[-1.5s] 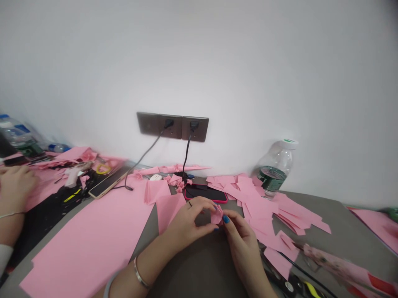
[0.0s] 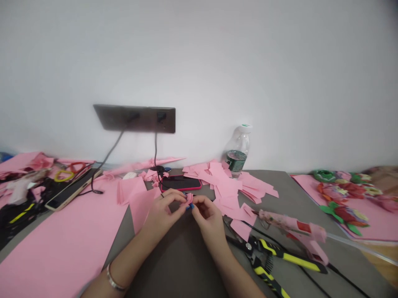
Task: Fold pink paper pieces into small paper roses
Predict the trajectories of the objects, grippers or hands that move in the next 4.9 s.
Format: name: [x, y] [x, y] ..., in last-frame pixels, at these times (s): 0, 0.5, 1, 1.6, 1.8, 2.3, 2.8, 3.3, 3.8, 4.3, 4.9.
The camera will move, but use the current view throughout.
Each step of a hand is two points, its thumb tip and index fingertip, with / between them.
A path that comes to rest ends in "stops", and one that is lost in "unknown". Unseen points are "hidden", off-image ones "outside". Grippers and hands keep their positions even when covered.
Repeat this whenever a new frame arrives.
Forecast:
small folded pink paper piece: [190, 199] [190, 200] [189, 201] [188, 200] [188, 200] [186, 200] [185, 198] [187, 200] [188, 201] [202, 216] hidden
pink hot glue gun: [298, 228] [298, 228] [298, 228] [298, 228] [298, 228] [298, 228] [298, 228] [300, 225] [295, 216] [303, 222] [297, 221]
left hand: [186, 203]/[187, 205] [184, 203]/[187, 207] [182, 208]/[185, 210] [183, 206]/[186, 194] [181, 207]/[186, 195] [184, 205]/[186, 195] [183, 200]/[181, 190] [185, 201]/[182, 190] [186, 202]/[184, 191] [192, 215]/[208, 210] [216, 225]/[235, 227]
right hand: [191, 205]/[191, 204] [191, 205]/[192, 205] [192, 207]/[194, 204] [192, 206]/[192, 198] [193, 206]/[188, 197] [193, 206]/[188, 202] [205, 226]/[205, 207] [314, 256]/[309, 232] [300, 230]/[289, 219] [309, 237]/[292, 222] [305, 238]/[289, 222]

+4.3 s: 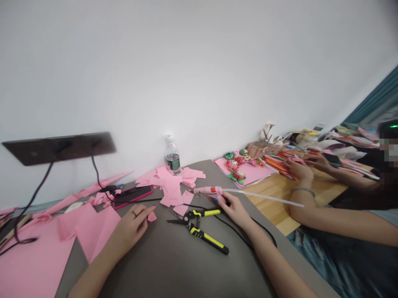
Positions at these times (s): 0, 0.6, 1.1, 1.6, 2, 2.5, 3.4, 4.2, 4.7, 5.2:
small folded pink paper piece: [152, 216] hidden hidden hidden hidden hidden [147, 206] [141, 203] stops
left hand: [143, 218]/[156, 209] [164, 217]/[179, 213] [171, 210]/[182, 211] stops
right hand: [217, 199]/[212, 194] [216, 200]/[210, 195] [216, 199]/[212, 195] [214, 198]/[210, 194] [215, 197]/[211, 193] [225, 205]/[225, 197] [212, 246]/[216, 245] [142, 208]/[149, 210] [142, 205]/[145, 204] [145, 203]/[146, 203]

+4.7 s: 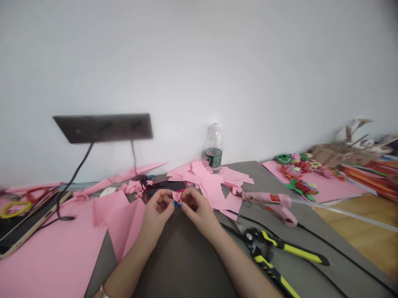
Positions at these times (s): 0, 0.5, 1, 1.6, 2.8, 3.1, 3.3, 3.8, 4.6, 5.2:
left hand: [176, 202]/[174, 195] [178, 202]/[173, 194] [179, 203]/[175, 192] [178, 204]/[178, 202] [178, 204]/[178, 201] [178, 204]/[178, 194] [177, 203]/[178, 192] [178, 203]/[178, 196] [177, 203]/[178, 195] [176, 202]/[177, 190]
right hand: [179, 202]/[182, 202] [183, 201]/[183, 200] [183, 203]/[182, 193] [184, 201]/[181, 197] [184, 203]/[181, 201] [184, 202]/[182, 201] [184, 201]/[183, 199] [185, 200]/[185, 193] [184, 201]/[185, 202] [183, 200]/[182, 202]

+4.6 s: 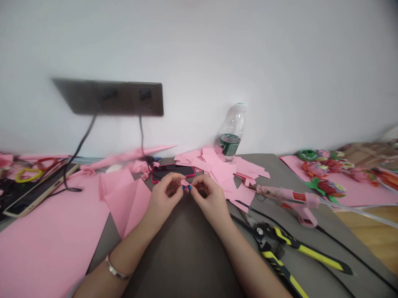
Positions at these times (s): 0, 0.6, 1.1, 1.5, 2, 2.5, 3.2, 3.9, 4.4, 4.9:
small folded pink paper piece: [185, 184] [185, 182] [187, 186] [187, 186] [184, 188] [187, 191] [185, 193] [192, 186] [187, 191] [185, 190]
left hand: [184, 187]/[185, 180] [183, 186]/[184, 174] [186, 189]/[187, 183] [188, 187]/[188, 183] [187, 184]/[182, 179] [187, 186]/[185, 185] [186, 184]/[181, 184] [184, 184]/[182, 182] [186, 185]/[180, 181] [184, 183]/[177, 181]

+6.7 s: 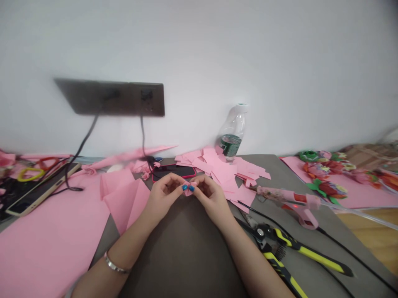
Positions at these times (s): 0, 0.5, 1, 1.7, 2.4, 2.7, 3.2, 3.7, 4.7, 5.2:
small folded pink paper piece: [188, 190] [187, 193] [188, 191] [189, 187] [192, 191] [190, 187] [193, 180] stops
left hand: [189, 185]/[186, 186] [187, 185]/[188, 187] [187, 185]/[182, 179] [186, 185]/[182, 177] [190, 188]/[188, 190] [187, 183]/[184, 184] [189, 186]/[189, 178] [192, 189]/[188, 184] [190, 188]/[188, 187] [189, 185]/[188, 183]

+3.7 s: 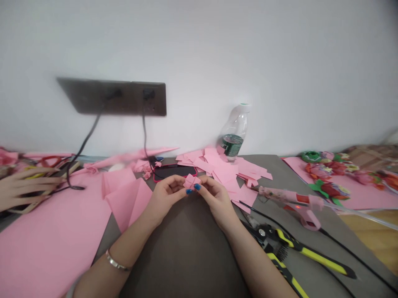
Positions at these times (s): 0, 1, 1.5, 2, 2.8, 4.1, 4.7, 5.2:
small folded pink paper piece: [192, 182] [193, 184] [194, 182] [195, 178] [190, 183] [191, 187] [191, 188] [184, 189]
left hand: [193, 189]/[189, 184] [192, 187]/[190, 187] [190, 185]/[189, 182] [188, 182]/[187, 177] [187, 181]/[190, 178] [191, 186]/[194, 183] [192, 188]/[195, 182] [185, 179]/[184, 191]
right hand: [195, 183]/[195, 188] [197, 186]/[196, 190] [199, 184]/[196, 186] [199, 182]/[199, 185] [198, 186]/[194, 184] [195, 188]/[193, 190] [193, 189]/[194, 188] [190, 193]/[185, 198]

